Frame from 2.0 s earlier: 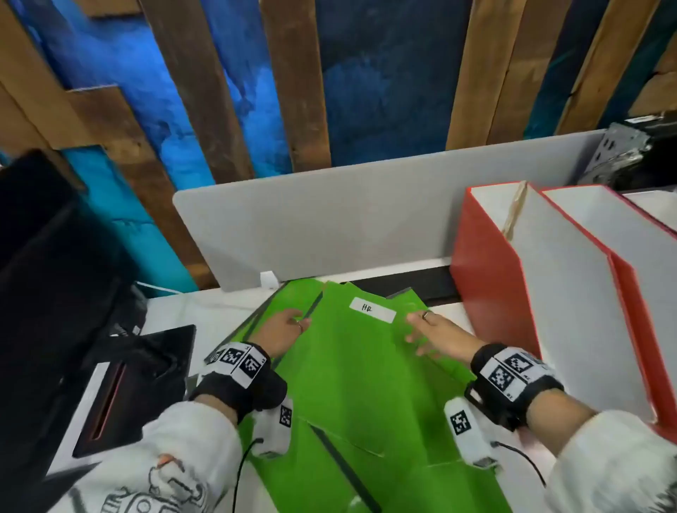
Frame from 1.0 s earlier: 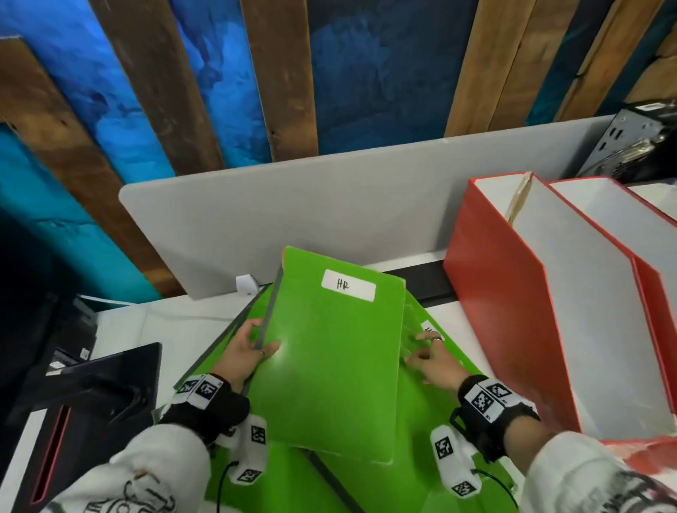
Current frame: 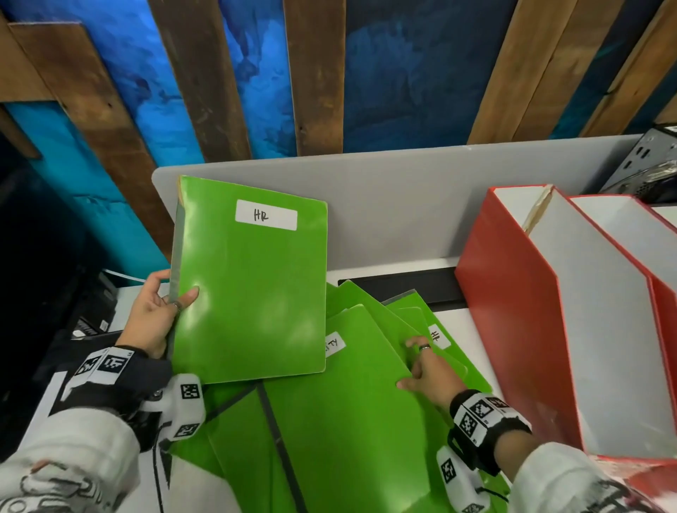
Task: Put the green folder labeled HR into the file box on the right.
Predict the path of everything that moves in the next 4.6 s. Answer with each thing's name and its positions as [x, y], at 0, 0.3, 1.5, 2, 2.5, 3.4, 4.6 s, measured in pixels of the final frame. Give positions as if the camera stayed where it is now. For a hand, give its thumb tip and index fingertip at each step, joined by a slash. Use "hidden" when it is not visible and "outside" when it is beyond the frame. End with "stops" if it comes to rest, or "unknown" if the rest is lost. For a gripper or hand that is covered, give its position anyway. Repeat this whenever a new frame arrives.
green HR folder with wide label: [252, 281] [276, 283] [303, 290] [308, 284] [302, 280] [383, 158] hidden
green HR folder with small square label: [450, 349] [435, 339] [445, 269] [476, 201] [482, 242] [418, 291] [437, 321]
green Security folder with scribble under label: [354, 423] [347, 411] stops
left hand: [196, 290]/[187, 274] [223, 289]/[216, 274] [251, 289]/[244, 276] [257, 285]/[254, 269] [260, 278]/[260, 270] [343, 282]/[332, 255] [343, 298]/[328, 271]
right hand: [397, 385]/[403, 353] [434, 349]/[434, 339] [474, 245]/[482, 237] [510, 144]/[521, 126] [499, 135]/[531, 107] [438, 194]/[468, 169] [427, 310]/[419, 278]

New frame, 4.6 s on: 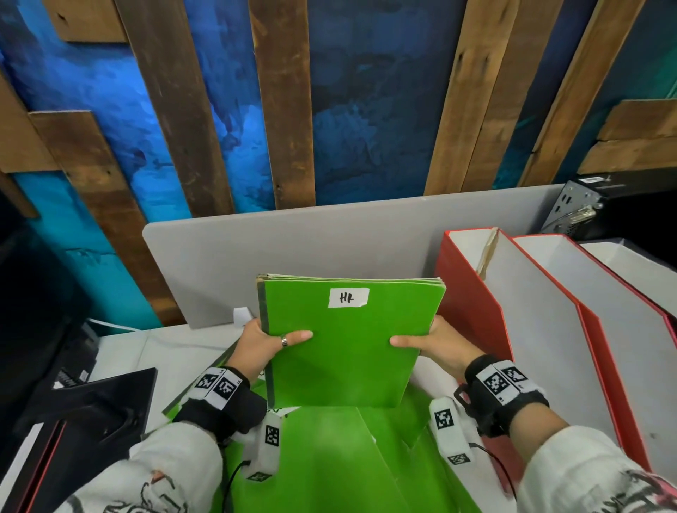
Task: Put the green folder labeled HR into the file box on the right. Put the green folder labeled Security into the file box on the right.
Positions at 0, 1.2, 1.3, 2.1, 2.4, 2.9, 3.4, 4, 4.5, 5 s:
green HR folder with small square label: [344, 341] [504, 225] [546, 205] outside outside outside [656, 297] outside [646, 264] [646, 264]
left hand: [314, 335]/[302, 311] [446, 224]/[417, 190] [471, 220]/[429, 185] outside/[660, 279] outside outside/[674, 317] outside outside/[673, 308] [636, 282]/[626, 257] [359, 297]/[366, 289]
right hand: [389, 342]/[385, 314] [605, 239]/[601, 210] [656, 226]/[647, 199] outside outside outside outside outside outside [471, 264]/[470, 255]

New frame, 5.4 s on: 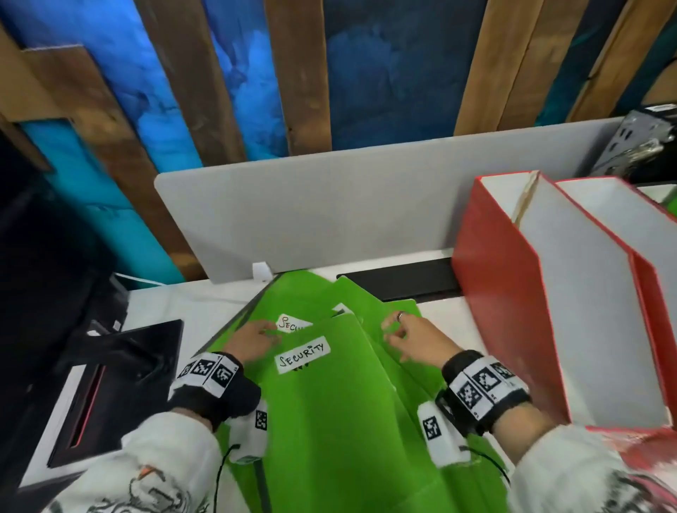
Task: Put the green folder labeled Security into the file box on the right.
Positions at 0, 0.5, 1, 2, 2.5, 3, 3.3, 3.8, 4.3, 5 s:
green Security folder with scribble under label: [328, 423] [333, 414] [416, 323] [464, 252] [438, 302] [426, 299] [430, 296] [431, 290] [423, 263] [411, 271]
green Security folder: [284, 324] [284, 324] [284, 324] [284, 324] [287, 376] [280, 387] [277, 372] [261, 280] [269, 244] hidden
green HR folder with long label: [376, 317] [376, 317] [317, 408] [347, 373] [392, 419] stops
left hand: [281, 338]/[278, 331] [273, 364]/[263, 330] [290, 367]/[284, 340] [301, 331]/[298, 331] [292, 330]/[292, 322] [260, 335]/[241, 319] [258, 312]/[255, 303] [211, 216]/[207, 211] [219, 195]/[211, 187] [357, 256]/[336, 222]
right hand: [384, 334]/[383, 329] [369, 379]/[388, 351] [466, 286]/[474, 262] [524, 227]/[540, 200] [490, 270]/[502, 240] [478, 267]/[487, 240] [479, 262]/[489, 235] [485, 257]/[495, 227] [493, 234]/[507, 204] [470, 254]/[494, 223]

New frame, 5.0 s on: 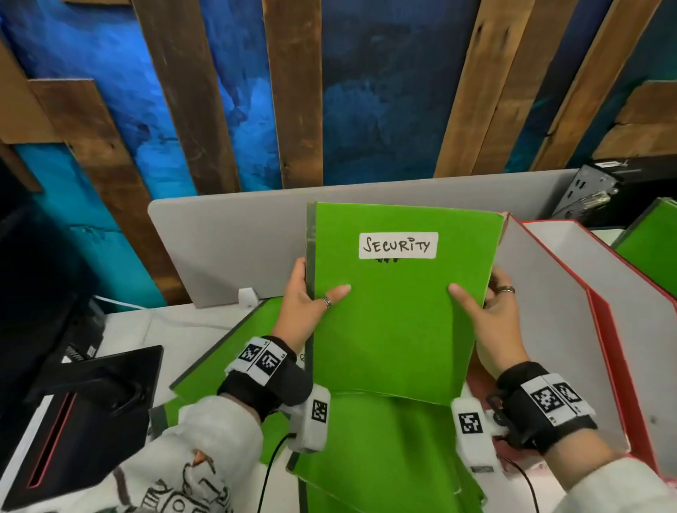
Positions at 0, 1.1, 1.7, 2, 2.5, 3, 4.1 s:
green Security folder with scribble under label: [397, 301] [425, 311] [599, 315] outside outside outside [628, 284]
left hand: [347, 287]/[328, 255] [380, 291]/[381, 256] [568, 284]/[535, 237] [637, 248]/[605, 212] [625, 317]/[605, 288] [624, 344]/[611, 308] [620, 342]/[612, 304]
right hand: [451, 288]/[471, 260] [496, 326]/[486, 318] outside outside outside outside outside

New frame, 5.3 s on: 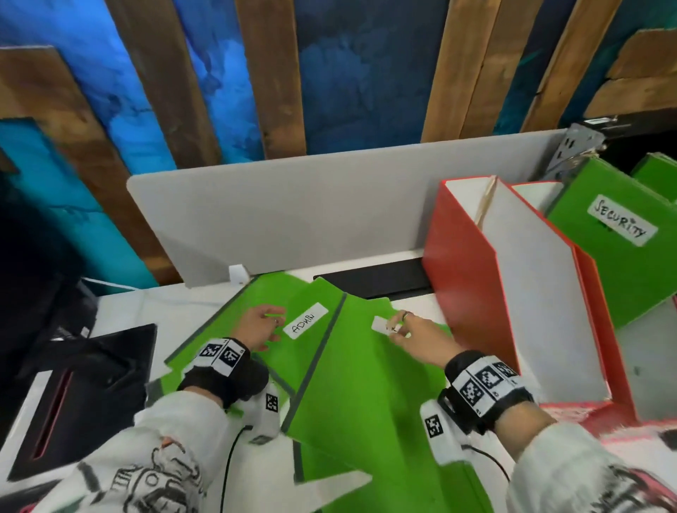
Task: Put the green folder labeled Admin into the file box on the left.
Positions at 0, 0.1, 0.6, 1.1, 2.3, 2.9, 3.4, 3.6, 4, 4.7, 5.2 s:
green HR folder with long label: [365, 391] [365, 391] [371, 385] [310, 324] [219, 234] [188, 217] [192, 226] [194, 225] [198, 227] [218, 228] [242, 229]
green Admin folder: [296, 344] [296, 344] [296, 344] [387, 384] [364, 408] [348, 404] [333, 395] [329, 392] [344, 383] stops
glossy green Admin folder: hidden hidden hidden hidden [365, 306] [365, 306] [365, 306] [365, 306] [377, 304] [361, 339] [363, 341]
left hand: [279, 319]/[287, 310] [285, 334]/[288, 328] [334, 354]/[321, 344] [266, 321]/[254, 303] [181, 255]/[167, 245] [153, 241]/[136, 237] [153, 248]/[139, 238] [152, 247]/[140, 237] [153, 253]/[141, 247] [182, 257]/[170, 247] [199, 252]/[189, 240]
right hand: [392, 333]/[389, 330] [401, 349]/[400, 346] [416, 381]/[419, 355] [409, 361]/[418, 346] [438, 427]/[448, 376] [356, 366]/[359, 341] [346, 370]/[346, 339] [336, 352]/[338, 320] [346, 344]/[342, 314] [384, 350]/[393, 331] [385, 346]/[406, 323]

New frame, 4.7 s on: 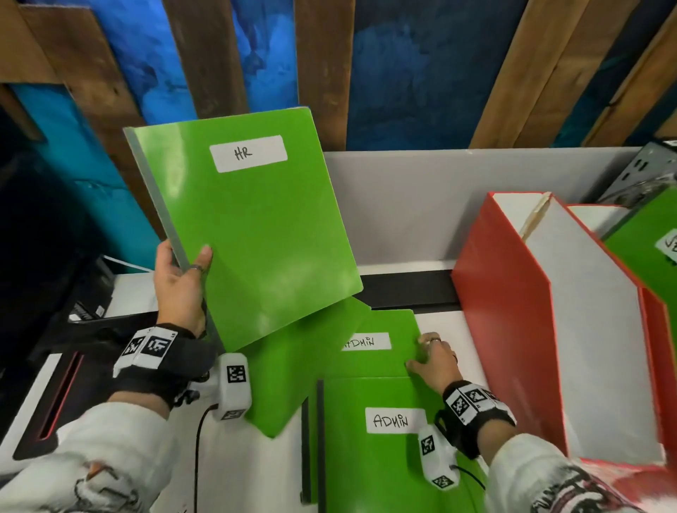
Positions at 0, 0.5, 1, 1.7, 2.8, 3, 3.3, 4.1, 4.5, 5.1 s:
green HR folder with long label: [249, 224] [274, 228] [254, 224] [241, 226] [235, 229] [228, 231] [230, 247] [259, 365] [222, 327] [222, 327]
green Admin folder: [386, 460] [386, 460] [386, 460] [386, 460] [386, 460] [386, 460] [386, 460] [386, 460] [386, 460] [337, 472]
glossy green Admin folder: [381, 351] [382, 353] [383, 351] [385, 331] [445, 300] [457, 259] [430, 280] [379, 351] [349, 342] [288, 290]
left hand: [206, 249]/[195, 239] [225, 246]/[216, 233] [206, 244]/[196, 230] [194, 243]/[184, 230] [190, 248]/[177, 234] [181, 248]/[169, 232] [186, 262]/[175, 250] [222, 348]/[202, 336] [290, 315]/[277, 289] [232, 279]/[223, 256]
right hand: [404, 366]/[415, 347] [405, 361]/[430, 340] [395, 359]/[428, 335] [428, 316]/[436, 293] [514, 239]/[521, 213] [539, 203]/[560, 170] [517, 194]/[541, 158] [441, 269]/[455, 245] [419, 264]/[430, 243] [373, 429]/[402, 388]

